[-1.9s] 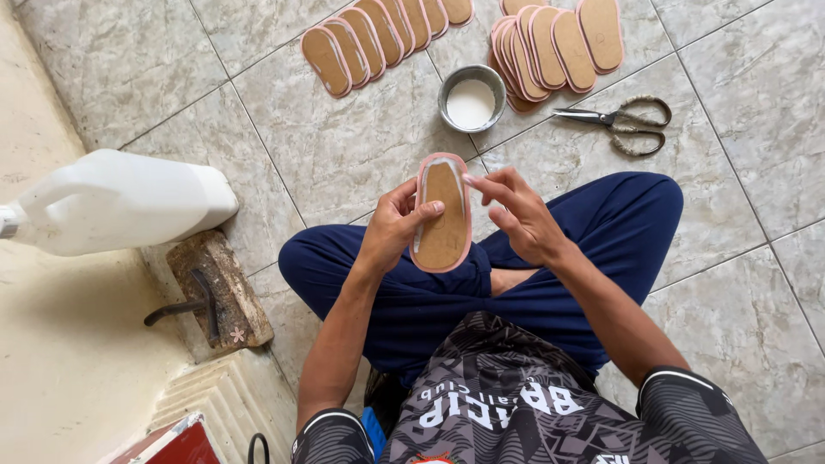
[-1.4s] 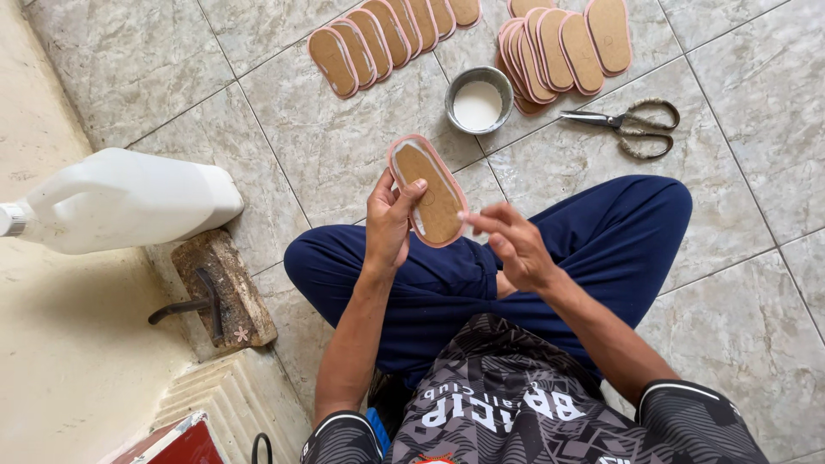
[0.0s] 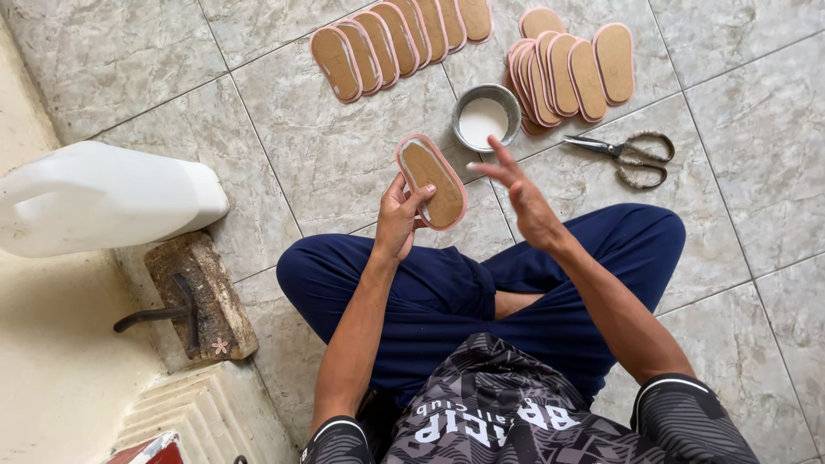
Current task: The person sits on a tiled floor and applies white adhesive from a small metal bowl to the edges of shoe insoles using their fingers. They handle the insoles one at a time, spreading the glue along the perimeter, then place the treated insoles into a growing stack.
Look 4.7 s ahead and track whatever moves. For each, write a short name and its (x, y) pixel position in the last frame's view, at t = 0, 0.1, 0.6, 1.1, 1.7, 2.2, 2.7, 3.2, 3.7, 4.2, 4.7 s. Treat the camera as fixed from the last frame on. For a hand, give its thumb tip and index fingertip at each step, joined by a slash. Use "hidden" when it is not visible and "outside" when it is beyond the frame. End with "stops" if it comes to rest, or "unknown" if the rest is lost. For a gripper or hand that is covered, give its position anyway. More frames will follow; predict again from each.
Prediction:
brown insole with pink edge: (432, 182) (437, 185) (426, 179) (436, 204) (426, 201) (433, 198) (439, 196) (407, 179) (423, 184) (448, 174) (452, 186)
left hand: (429, 186)/(427, 168) (434, 192)/(433, 170) (430, 188)/(420, 167) (436, 204)/(429, 180) (424, 201)/(422, 183) (417, 207)/(409, 187) (431, 211)/(417, 208) (406, 188)/(399, 180) (423, 195)/(415, 179) (448, 186)/(438, 164) (450, 200)/(437, 173)
right hand: (520, 187)/(476, 169) (514, 203)/(465, 183) (505, 229)/(478, 200) (497, 216)/(484, 187) (499, 227)/(479, 201) (498, 215)/(490, 181) (493, 214)/(495, 177) (474, 183)/(490, 150) (477, 162)/(497, 136) (498, 205)/(475, 183) (495, 206)/(482, 185)

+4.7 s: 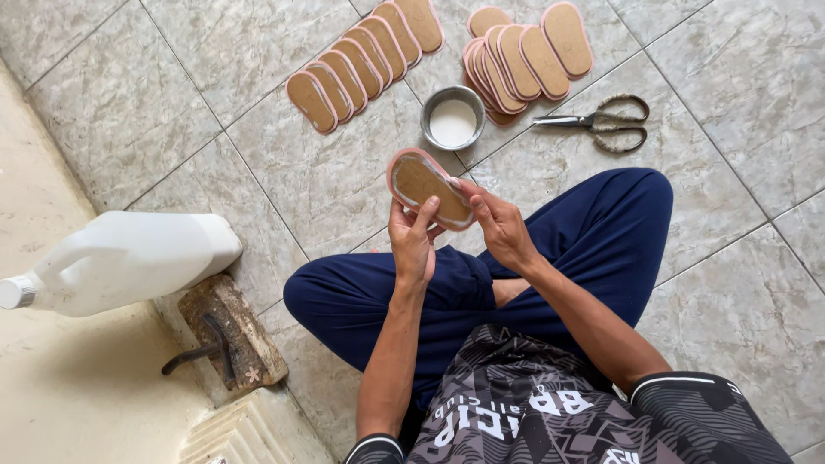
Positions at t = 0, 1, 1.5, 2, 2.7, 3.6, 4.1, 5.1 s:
brown insole with pink edge: (432, 189) (429, 182) (418, 182) (421, 191) (431, 209) (408, 193) (407, 195) (421, 193)
left hand: (432, 202)/(417, 181) (431, 188)/(422, 183) (416, 188)/(404, 184) (422, 198)/(408, 182) (430, 205)/(431, 191) (403, 187)/(397, 168) (400, 201)/(384, 182) (423, 207)/(409, 198)
right hand: (472, 200)/(459, 183) (476, 220)/(474, 188) (474, 230)/(461, 199) (464, 212)/(472, 174) (475, 221)/(459, 196) (470, 244)/(447, 224) (478, 206)/(461, 177) (459, 240)/(443, 209)

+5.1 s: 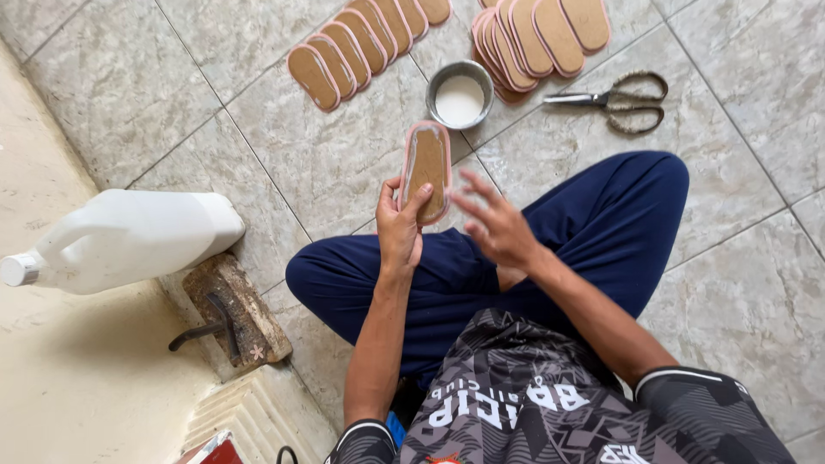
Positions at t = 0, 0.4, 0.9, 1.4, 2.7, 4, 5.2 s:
brown insole with pink edge: (425, 174) (416, 165) (311, 122) (306, 89) (298, 85) stops
brown insole with pink edge: (585, 22) (585, 22) (585, 22) (585, 22) (456, 125) (441, 178) (406, 164)
left hand: (427, 188)/(413, 179) (418, 174)/(405, 170) (300, 107)/(281, 107) (303, 61)/(281, 63) (449, 155)/(443, 141) (439, 186)/(436, 161) (410, 174)/(380, 159)
right hand: (463, 223)/(447, 191) (456, 220)/(451, 182) (480, 194)/(482, 160) (490, 192)/(493, 166) (485, 134)/(502, 77) (506, 183)/(463, 152) (477, 212)/(463, 171)

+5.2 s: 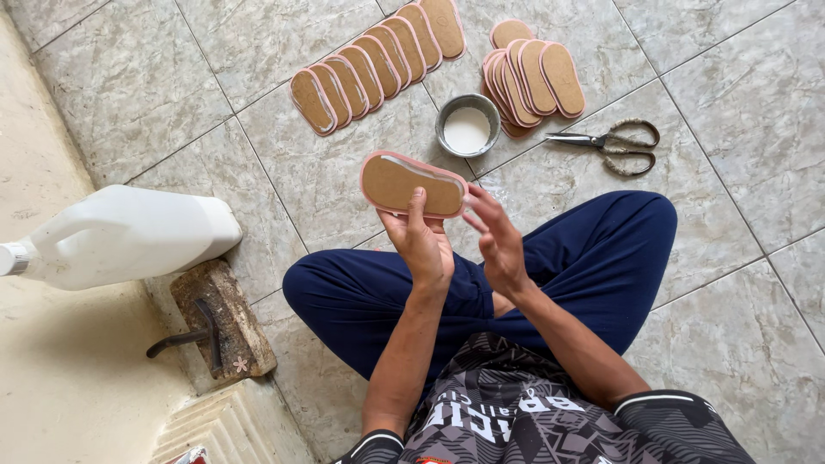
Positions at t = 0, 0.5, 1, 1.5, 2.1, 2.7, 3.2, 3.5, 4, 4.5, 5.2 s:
brown insole with pink edge: (414, 186) (439, 236) (430, 227) (434, 232) (412, 200) (409, 197) (441, 214) (446, 209) (435, 191) (418, 184) (444, 235)
left hand: (418, 195)/(389, 179) (437, 238)/(440, 209) (433, 226)/(433, 203) (435, 230)/(434, 207) (412, 200)/(402, 186) (410, 204)/(405, 190) (439, 216)/(442, 195) (441, 208)/(444, 186) (431, 191)/(423, 173) (413, 185)/(397, 165) (448, 230)/(450, 208)
right hand: (481, 237)/(470, 197) (476, 232)/(475, 181) (494, 227)/(475, 207) (491, 225)/(472, 205) (469, 213)/(464, 184) (466, 169)/(481, 148) (516, 199)/(464, 170) (509, 230)/(464, 193) (509, 239)/(473, 193) (480, 256)/(459, 208) (474, 221)/(474, 164)

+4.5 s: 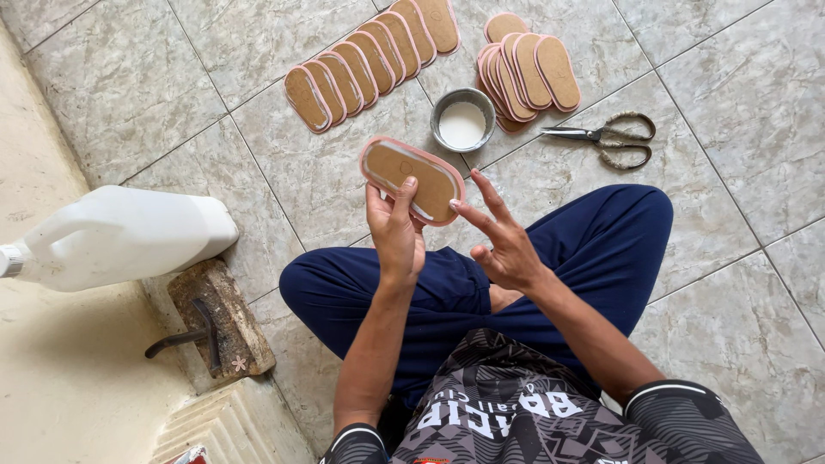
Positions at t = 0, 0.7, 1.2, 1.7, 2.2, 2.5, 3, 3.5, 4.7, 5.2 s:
brown insole with pink edge: (412, 180) (439, 231) (433, 227) (434, 224) (395, 180) (394, 185) (400, 172) (435, 182) (439, 191) (400, 178)
left hand: (408, 181)/(392, 162) (443, 226)/(446, 205) (436, 217)/(440, 199) (434, 212)/(435, 197) (397, 182)/(389, 168) (390, 191)/(386, 178) (398, 181)/(394, 166) (430, 190)/(421, 166) (432, 194)/(425, 181) (396, 185)/(382, 178)
right hand: (476, 252)/(454, 205) (469, 217)/(469, 160) (494, 212)/(471, 191) (483, 210)/(465, 183) (461, 187)/(480, 150) (445, 148)/(462, 120) (468, 169)/(484, 144) (490, 193)/(459, 166) (474, 228)/(468, 197) (463, 235)/(460, 206)

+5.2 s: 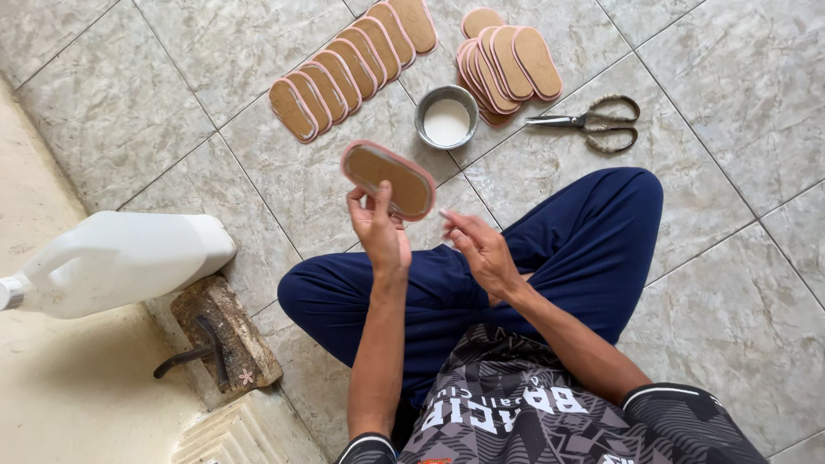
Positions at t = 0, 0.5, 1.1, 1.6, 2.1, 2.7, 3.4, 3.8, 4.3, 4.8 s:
brown insole with pink edge: (389, 180) (397, 198) (399, 192) (433, 225) (421, 200) (307, 151) (288, 128) (278, 121) stops
brown insole with pink edge: (536, 63) (536, 63) (536, 63) (536, 63) (536, 63) (536, 63) (536, 63) (538, 67) (466, 131) (393, 195)
left hand: (386, 188)/(372, 182) (390, 203)/(379, 192) (401, 199)/(384, 190) (434, 225)/(436, 206) (417, 196)/(414, 182) (296, 144)/(291, 134) (276, 114)/(247, 120) (287, 113)/(295, 129) (437, 179)/(420, 150) (397, 207)/(391, 192)
right hand: (456, 231)/(451, 204) (466, 183)/(449, 168) (459, 215)/(445, 192) (457, 205)/(446, 180) (462, 220)/(453, 193) (466, 229)/(461, 203) (498, 192)/(501, 167) (529, 85)/(578, 34) (473, 153)/(504, 102) (436, 149)/(452, 120)

